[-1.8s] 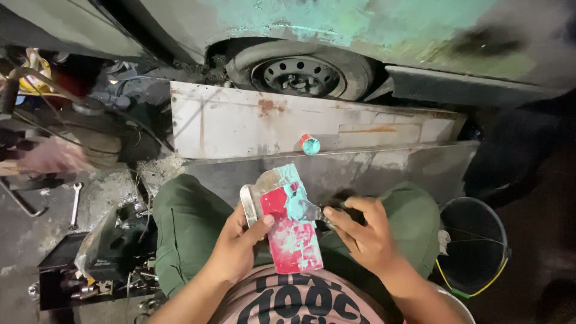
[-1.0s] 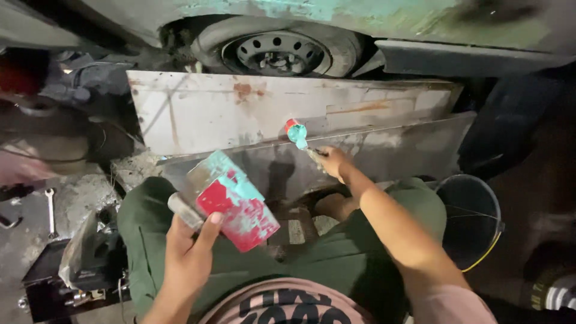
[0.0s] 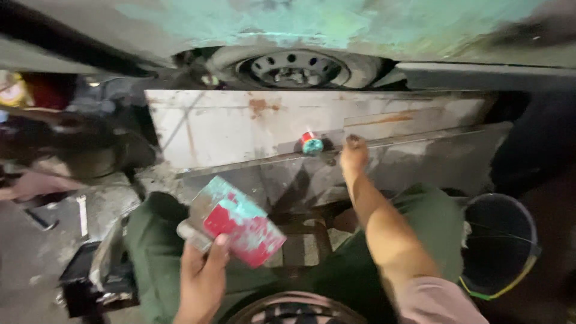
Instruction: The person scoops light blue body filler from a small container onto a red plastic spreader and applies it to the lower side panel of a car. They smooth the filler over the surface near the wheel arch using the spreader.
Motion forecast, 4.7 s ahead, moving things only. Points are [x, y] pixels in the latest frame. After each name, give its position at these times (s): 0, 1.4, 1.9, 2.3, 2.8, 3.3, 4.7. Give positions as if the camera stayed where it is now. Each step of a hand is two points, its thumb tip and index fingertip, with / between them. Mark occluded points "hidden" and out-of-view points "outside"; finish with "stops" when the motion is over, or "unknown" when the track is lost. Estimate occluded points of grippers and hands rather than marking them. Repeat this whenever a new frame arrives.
red plastic spreader: [244, 229] [316, 249] [352, 250] outside [300, 323] [323, 296] [317, 251]
wide metal scraper: [207, 207] [238, 247] [248, 253] [262, 262] [257, 275] [263, 286] [279, 288]
left hand: [220, 237]/[225, 228] [240, 280]/[247, 276] [233, 276]/[238, 262] [244, 284]/[249, 264] [249, 295]/[251, 305] [247, 311]/[246, 314] [244, 304]/[272, 290]
right hand: [348, 137]/[350, 137] [329, 268]/[337, 277] [371, 269]/[366, 269] outside/[313, 318] outside/[296, 320] [333, 303]/[322, 284] [328, 254]/[325, 243]

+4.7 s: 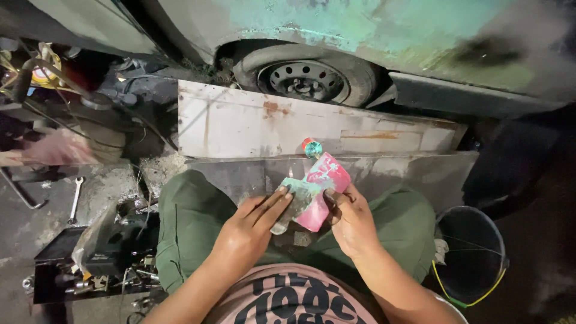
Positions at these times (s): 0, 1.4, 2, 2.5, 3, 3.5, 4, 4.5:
red plastic spreader: [322, 190] [332, 222] [337, 208] [321, 199] stops
wide metal scraper: [293, 202] [284, 210] [281, 196] [285, 205] [281, 216] stops
left hand: [262, 217]/[289, 199] [266, 220]/[267, 217] [271, 220]/[251, 240] [277, 227]/[281, 205] [280, 230]/[284, 206] [277, 229]/[285, 204] [275, 229]/[284, 203] [275, 230]/[279, 212]
right hand: [332, 191]/[329, 184] [330, 242]/[329, 219] [350, 212]/[347, 200] [336, 203]/[332, 189] [334, 200]/[330, 187] [332, 197]/[330, 179] [330, 196]/[325, 180] [330, 205]/[327, 188]

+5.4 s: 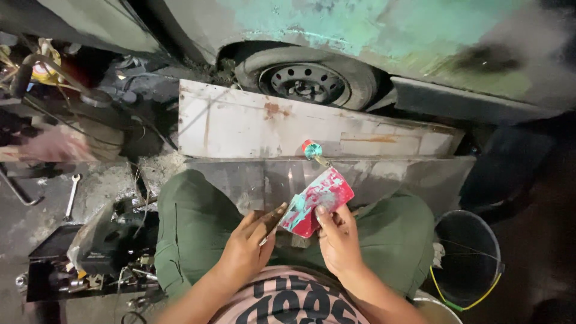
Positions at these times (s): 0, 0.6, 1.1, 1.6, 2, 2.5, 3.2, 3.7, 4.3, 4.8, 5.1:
red plastic spreader: [318, 201] [312, 199] [330, 212] [327, 232] [332, 216] [338, 195] [323, 196] [349, 220] [344, 236] [372, 206] [333, 205]
wide metal scraper: [277, 222] [269, 221] [271, 208] [283, 222] [292, 223] [272, 199] [291, 205] [282, 211] [297, 231] [268, 193] [304, 216]
left hand: [274, 230]/[282, 211] [267, 228]/[275, 215] [261, 217]/[268, 208] [276, 230]/[276, 223] [278, 233]/[287, 216] [264, 217]/[267, 219] [265, 216]/[283, 202] [267, 221]/[272, 210] [282, 234]/[287, 218] [260, 217]/[250, 245] [289, 231]/[298, 212]
right hand: [321, 210]/[319, 198] [317, 207]/[315, 197] [329, 214]/[327, 204] [328, 238]/[322, 222] [328, 220]/[331, 203] [347, 203]/[346, 201] [327, 205]/[320, 194] [342, 217]/[341, 207] [353, 239]/[336, 223] [372, 218]/[370, 211] [342, 215]/[336, 209]

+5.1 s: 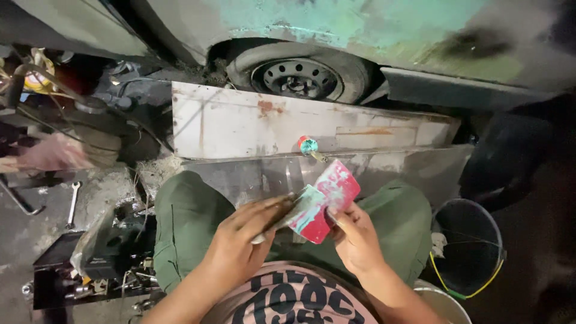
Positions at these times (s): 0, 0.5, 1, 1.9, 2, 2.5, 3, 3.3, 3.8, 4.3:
red plastic spreader: [325, 201] [326, 191] [324, 196] [318, 220] [324, 223] [330, 194] [311, 192] [314, 192] [312, 191] [322, 204]
wide metal scraper: [292, 212] [292, 200] [289, 195] [276, 219] [280, 221] [269, 197] [277, 200] [279, 204] [277, 206] [273, 209]
left hand: [278, 227]/[286, 208] [256, 218]/[285, 199] [259, 208]/[282, 190] [268, 223]/[258, 229] [268, 226]/[265, 228] [261, 216]/[263, 215] [270, 221]/[273, 207] [276, 224]/[273, 213] [277, 228]/[272, 226] [254, 234]/[268, 213]
right hand: [334, 210]/[329, 204] [326, 203]/[321, 196] [325, 206]/[324, 211] [329, 217]/[314, 208] [337, 229]/[318, 213] [340, 207]/[338, 205] [318, 202]/[313, 190] [320, 202]/[314, 192] [317, 200]/[313, 194] [326, 221]/[321, 217]

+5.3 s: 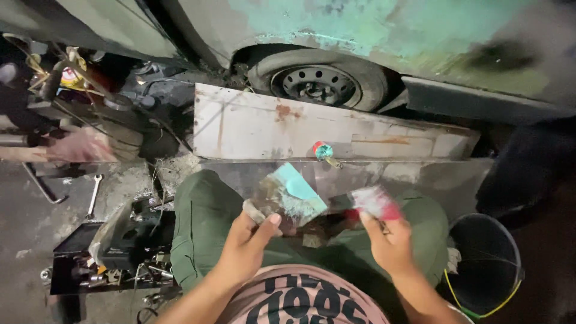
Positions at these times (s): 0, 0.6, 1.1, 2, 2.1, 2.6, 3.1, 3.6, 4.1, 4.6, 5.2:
red plastic spreader: [369, 203] [341, 193] [353, 207] [348, 231] [344, 227] [344, 201] [337, 209] [346, 227] [367, 213] [343, 193] [337, 199]
wide metal scraper: [286, 198] [312, 200] [285, 193] [297, 222] [287, 213] [317, 211] [298, 200] [294, 214] [278, 189] [317, 206] [297, 191]
left hand: [276, 217]/[283, 210] [287, 214]/[307, 199] [265, 211]/[278, 192] [285, 228]/[270, 234] [272, 228]/[281, 212] [278, 230]/[312, 209] [276, 212]/[293, 196] [282, 222]/[292, 221] [268, 207]/[268, 224] [282, 220]/[312, 204] [271, 205]/[289, 187]
right hand: [365, 215]/[363, 205] [340, 208]/[336, 207] [359, 222]/[365, 232] [343, 241]/[342, 222] [350, 230]/[340, 216] [343, 214]/[338, 203] [343, 224]/[340, 219] [337, 238]/[342, 215] [357, 221]/[352, 206] [340, 206]/[335, 197] [345, 211]/[347, 228]

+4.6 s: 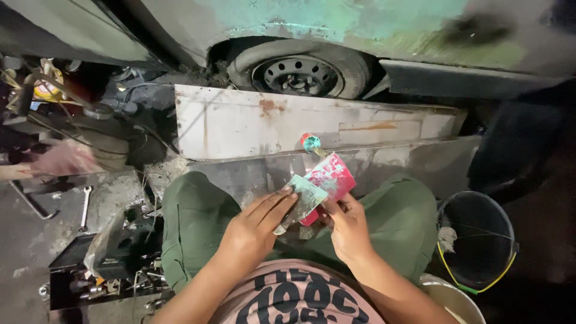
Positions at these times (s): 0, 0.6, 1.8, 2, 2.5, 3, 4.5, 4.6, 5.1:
red plastic spreader: [328, 184] [320, 191] [331, 194] [326, 186] [328, 194] [321, 221] [351, 191] [348, 198] [331, 222]
wide metal scraper: [300, 200] [281, 186] [280, 198] [299, 199] [286, 192] [279, 213] [280, 188] [282, 195] [264, 191]
left hand: [265, 217]/[294, 199] [256, 202]/[272, 184] [271, 213]/[273, 199] [270, 216]/[293, 198] [262, 212]/[274, 190] [273, 221]/[274, 214] [272, 211]/[271, 196] [271, 206]/[275, 204] [249, 206]/[253, 193]
right hand: [325, 198]/[321, 190] [329, 203]/[332, 220] [336, 205]/[335, 207] [326, 199]/[322, 189] [338, 205]/[336, 208] [325, 229]/[314, 214] [352, 206]/[357, 219] [355, 212]/[353, 195] [335, 232]/[328, 214]

